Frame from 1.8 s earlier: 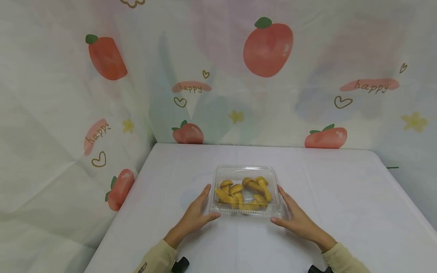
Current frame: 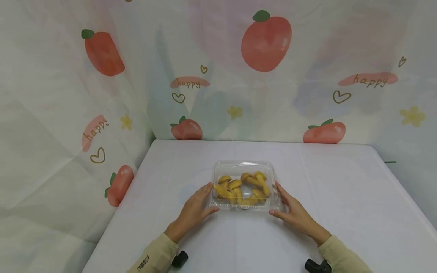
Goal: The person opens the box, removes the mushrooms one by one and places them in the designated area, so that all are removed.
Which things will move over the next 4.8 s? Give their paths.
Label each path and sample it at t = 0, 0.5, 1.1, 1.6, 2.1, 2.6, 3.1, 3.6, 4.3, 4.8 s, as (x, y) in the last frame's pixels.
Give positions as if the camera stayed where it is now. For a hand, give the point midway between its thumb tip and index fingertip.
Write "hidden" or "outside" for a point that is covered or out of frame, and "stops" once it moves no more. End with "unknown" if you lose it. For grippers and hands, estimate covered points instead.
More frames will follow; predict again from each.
left hand: (224, 196) (223, 196) (223, 196) (223, 194) (223, 195) (221, 193) (221, 193) (221, 192) (221, 188) (220, 179)
right hand: (278, 195) (279, 196) (278, 195) (278, 195) (278, 196) (277, 195) (278, 193) (284, 193) (284, 187) (286, 181)

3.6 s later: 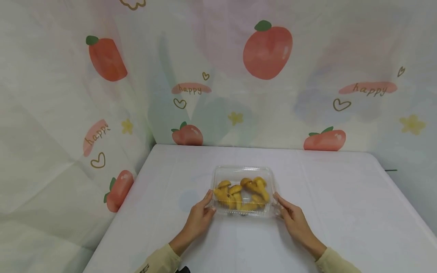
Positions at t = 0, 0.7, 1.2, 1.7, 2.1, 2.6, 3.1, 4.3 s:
clear plastic clamshell box: (244, 191) (244, 190) (245, 190) (245, 189) (246, 187) (245, 184) stops
left hand: (222, 198) (222, 194) (220, 185) (218, 174) (219, 168) (221, 165) (223, 160) (224, 158)
right hand: (285, 200) (285, 193) (287, 187) (288, 179) (287, 172) (282, 167) (280, 162) (278, 160)

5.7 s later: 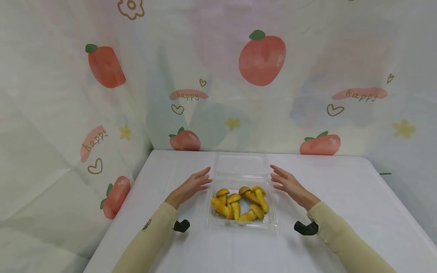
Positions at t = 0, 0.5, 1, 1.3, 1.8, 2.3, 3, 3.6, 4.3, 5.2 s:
yellow mushroom: (248, 194) (248, 194) (248, 194) (248, 194) (248, 194) (248, 194) (247, 193) (246, 194) (252, 185) (259, 181)
left hand: (218, 171) (219, 195) (222, 200) stops
right hand: (277, 169) (276, 174) (268, 184) (265, 187) (259, 188) (255, 189) (253, 191) (252, 192) (259, 181) (264, 180)

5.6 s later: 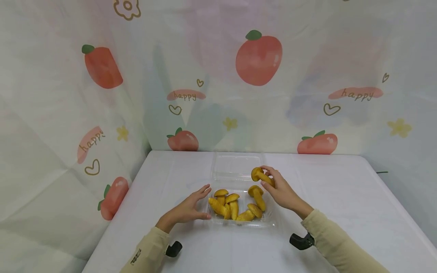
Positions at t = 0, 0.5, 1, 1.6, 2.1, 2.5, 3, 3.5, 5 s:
yellow mushroom: (262, 176) (266, 179) (275, 176) (284, 174) (281, 187) (278, 191) stops
right hand: (267, 175) (277, 169) (282, 171) (290, 170) (287, 181) (285, 186) (284, 187) (285, 187) (272, 179)

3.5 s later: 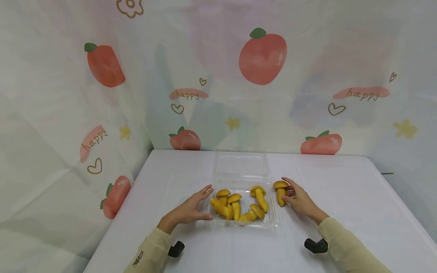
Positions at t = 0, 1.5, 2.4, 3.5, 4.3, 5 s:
yellow mushroom: (236, 206) (236, 206) (236, 206) (235, 206) (242, 195) (248, 190)
right hand: (289, 187) (275, 180) (248, 197) (242, 204) (247, 192) (255, 187)

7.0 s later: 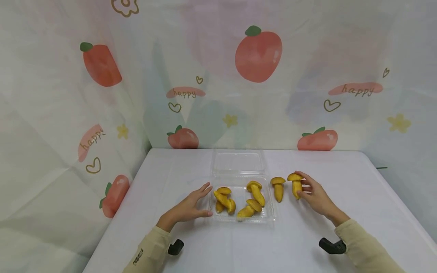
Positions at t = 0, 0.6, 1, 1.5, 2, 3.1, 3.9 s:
right hand: (302, 181) (301, 186) (300, 187) (300, 187) (303, 184) (281, 177) (256, 187)

